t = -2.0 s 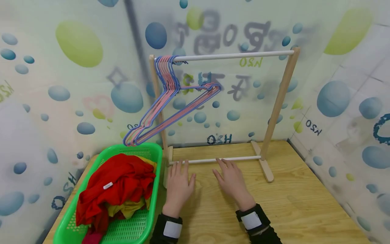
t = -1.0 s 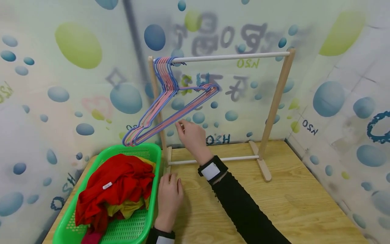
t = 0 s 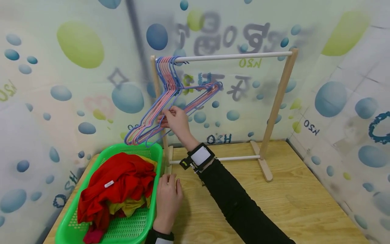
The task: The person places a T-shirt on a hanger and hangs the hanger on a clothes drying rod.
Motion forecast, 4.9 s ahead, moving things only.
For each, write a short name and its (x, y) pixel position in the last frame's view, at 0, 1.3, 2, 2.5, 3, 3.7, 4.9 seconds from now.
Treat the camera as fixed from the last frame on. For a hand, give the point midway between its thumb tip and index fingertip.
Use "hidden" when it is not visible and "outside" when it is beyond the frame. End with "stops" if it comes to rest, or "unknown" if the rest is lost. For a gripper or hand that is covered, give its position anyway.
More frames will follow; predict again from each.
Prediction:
blue wire hanger: (182, 103) (217, 109) (238, 141) (243, 150) (238, 156) (237, 165) (245, 170)
red T-shirt: (117, 183) (117, 183) (117, 183) (117, 183) (117, 183) (117, 183) (125, 183)
left hand: (182, 178) (180, 178) (172, 180) (157, 179) (140, 191) (99, 178) (124, 176)
right hand: (168, 110) (213, 114) (239, 149) (249, 159) (254, 167) (257, 173) (266, 178)

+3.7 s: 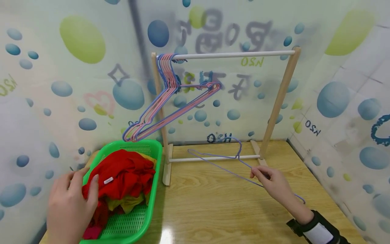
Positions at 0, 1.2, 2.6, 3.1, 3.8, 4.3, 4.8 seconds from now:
blue wire hanger: (236, 165) (244, 169) (255, 167) stops
red T-shirt: (120, 178) (125, 180) (144, 180) (186, 189) (203, 198) (202, 199) (201, 201)
left hand: (98, 174) (123, 173) (136, 160) (181, 164) (198, 184) (188, 196) (172, 199)
right hand: (256, 173) (265, 178) (276, 177) (282, 178) (279, 179) stops

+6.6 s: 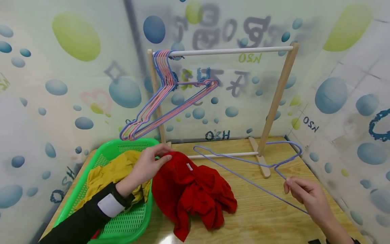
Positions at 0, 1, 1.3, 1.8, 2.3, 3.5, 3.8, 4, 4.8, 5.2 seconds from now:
blue wire hanger: (271, 174) (258, 180) (252, 180) (248, 178) (247, 178) (247, 176) (246, 175) (244, 174) (240, 171) (234, 170)
left hand: (177, 154) (183, 149) (185, 150) (189, 153) (192, 160) (188, 166) (190, 167) (192, 170) stops
right hand: (292, 186) (279, 192) (274, 191) (269, 189) (268, 186) (268, 184) (266, 183) (265, 182) (261, 178) (257, 177)

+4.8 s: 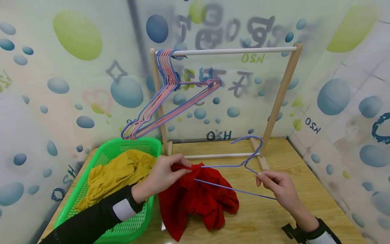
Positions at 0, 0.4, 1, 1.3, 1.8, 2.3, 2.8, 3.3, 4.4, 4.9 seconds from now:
blue wire hanger: (242, 172) (236, 171) (231, 171) (228, 171) (223, 171) (220, 170) (217, 171) (215, 171) (206, 161) (201, 154)
red T-shirt: (196, 197) (195, 196) (194, 196) (193, 196) (193, 196) (193, 195) (194, 194) (195, 194) (195, 188) (195, 185)
left hand: (195, 170) (195, 169) (197, 170) (198, 170) (199, 169) (200, 169) (203, 168) (205, 169) (198, 159) (194, 153)
right hand: (263, 179) (259, 178) (254, 177) (251, 177) (246, 177) (242, 177) (241, 177) (239, 177) (241, 173) (256, 167)

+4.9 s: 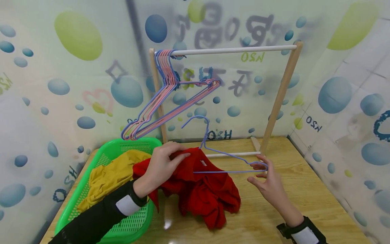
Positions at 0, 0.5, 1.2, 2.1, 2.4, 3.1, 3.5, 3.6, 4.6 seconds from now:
blue wire hanger: (202, 153) (198, 149) (193, 146) (184, 144) (184, 144) (188, 147) (194, 150) (194, 150) (198, 152)
red T-shirt: (195, 184) (194, 183) (197, 180) (207, 180) (210, 180) (215, 182) (215, 184) (215, 184) (214, 187)
left hand: (194, 153) (192, 149) (187, 148) (178, 147) (178, 148) (181, 151) (186, 154) (187, 154) (190, 157)
right hand: (256, 166) (233, 180) (243, 174) (270, 163) (276, 165) (281, 165) (274, 162) (274, 161) (268, 162)

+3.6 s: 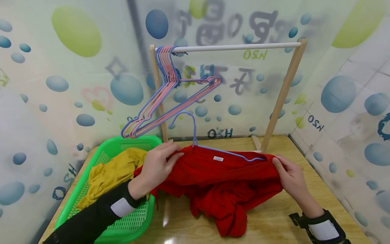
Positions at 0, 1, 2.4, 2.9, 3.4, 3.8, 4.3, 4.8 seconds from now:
blue wire hanger: (195, 150) (199, 151) (203, 154) (204, 155) (206, 155) (207, 156) (208, 156) (211, 156)
red T-shirt: (216, 184) (215, 187) (214, 189) (213, 190) (214, 190) (214, 190) (216, 190) (219, 191)
left hand: (188, 153) (191, 157) (196, 158) (197, 159) (198, 159) (199, 160) (200, 160) (204, 161)
right hand: (276, 161) (270, 162) (260, 166) (256, 167) (252, 166) (249, 165) (246, 165) (241, 163)

